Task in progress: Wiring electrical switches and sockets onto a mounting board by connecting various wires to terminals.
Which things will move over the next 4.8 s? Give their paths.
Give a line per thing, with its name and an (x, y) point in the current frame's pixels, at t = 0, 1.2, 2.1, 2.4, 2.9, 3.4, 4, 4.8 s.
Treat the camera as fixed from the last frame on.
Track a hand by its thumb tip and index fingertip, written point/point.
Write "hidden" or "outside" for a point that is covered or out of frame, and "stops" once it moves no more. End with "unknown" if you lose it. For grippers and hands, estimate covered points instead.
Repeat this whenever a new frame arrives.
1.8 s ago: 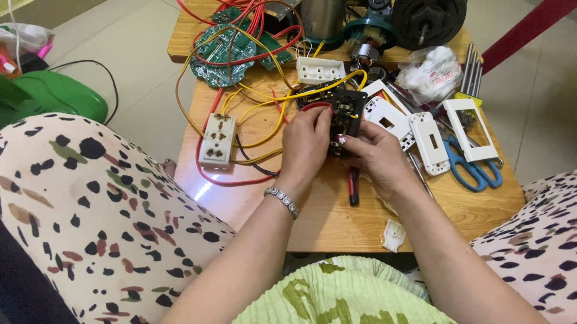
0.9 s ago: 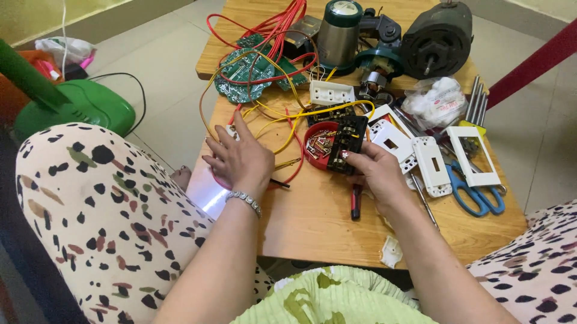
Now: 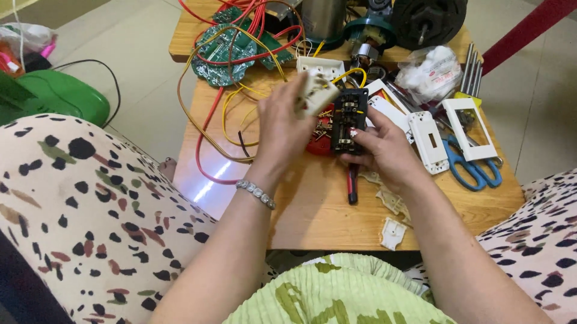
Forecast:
black socket base with yellow wire: (349, 121) (358, 112) (362, 113) (359, 120) (354, 125) (348, 121) (332, 112) (344, 136)
cream multi-pin socket cover: (316, 94) (335, 107) (345, 109) (348, 109) (347, 108) (365, 111) (374, 109) (388, 106)
left hand: (313, 116)/(304, 72) (348, 109)/(313, 89) (334, 114)/(326, 93) (337, 115)/(330, 91) (352, 116)/(334, 95) (364, 146)/(348, 94) (324, 108)/(319, 93) (334, 119)/(338, 109)
right hand: (356, 133)/(359, 108) (367, 123)/(364, 103) (364, 128)/(360, 106) (366, 129)/(361, 108) (366, 125)/(360, 106) (344, 124)/(365, 111) (369, 106)/(362, 111) (380, 107)/(383, 99)

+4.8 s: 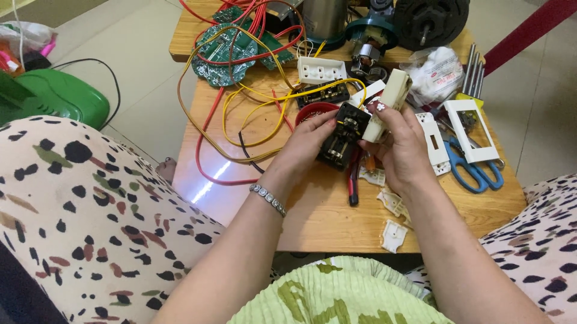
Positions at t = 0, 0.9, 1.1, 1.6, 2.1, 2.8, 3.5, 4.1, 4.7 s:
black socket base with yellow wire: (343, 136) (348, 140) (346, 140) (340, 131) (342, 138) (329, 123) (329, 111) (332, 110) (332, 106)
cream multi-pin socket cover: (386, 105) (384, 108) (382, 108) (385, 96) (348, 133) (346, 119) (351, 109) stops
left hand: (333, 120)/(336, 109) (346, 134)/(346, 111) (344, 133)/(344, 113) (331, 119)/(328, 111) (335, 115)/(351, 123) (321, 102)/(320, 95) (325, 106)/(315, 87) (331, 104)/(323, 79) (330, 109)/(328, 86)
right hand: (378, 107)/(382, 99) (376, 110)/(379, 101) (369, 110)/(384, 100) (364, 122)/(392, 92) (380, 143)/(360, 81) (335, 143)/(360, 114) (344, 125)/(363, 105) (344, 123)/(357, 102) (341, 131)/(364, 97)

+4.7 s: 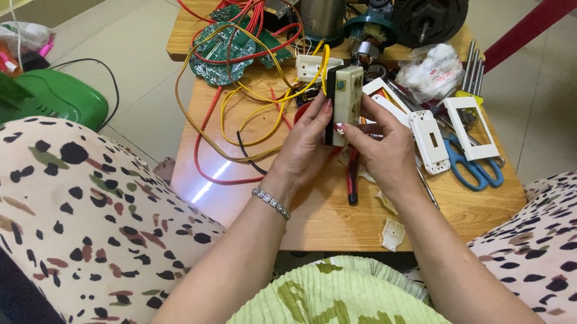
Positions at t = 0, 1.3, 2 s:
cream multi-pin socket cover: (348, 105) (332, 103) (328, 102)
left hand: (328, 108)/(326, 85) (326, 94)/(319, 75) (313, 93)/(320, 90)
right hand: (339, 130)/(363, 95) (342, 120)/(347, 108) (334, 132)/(342, 110)

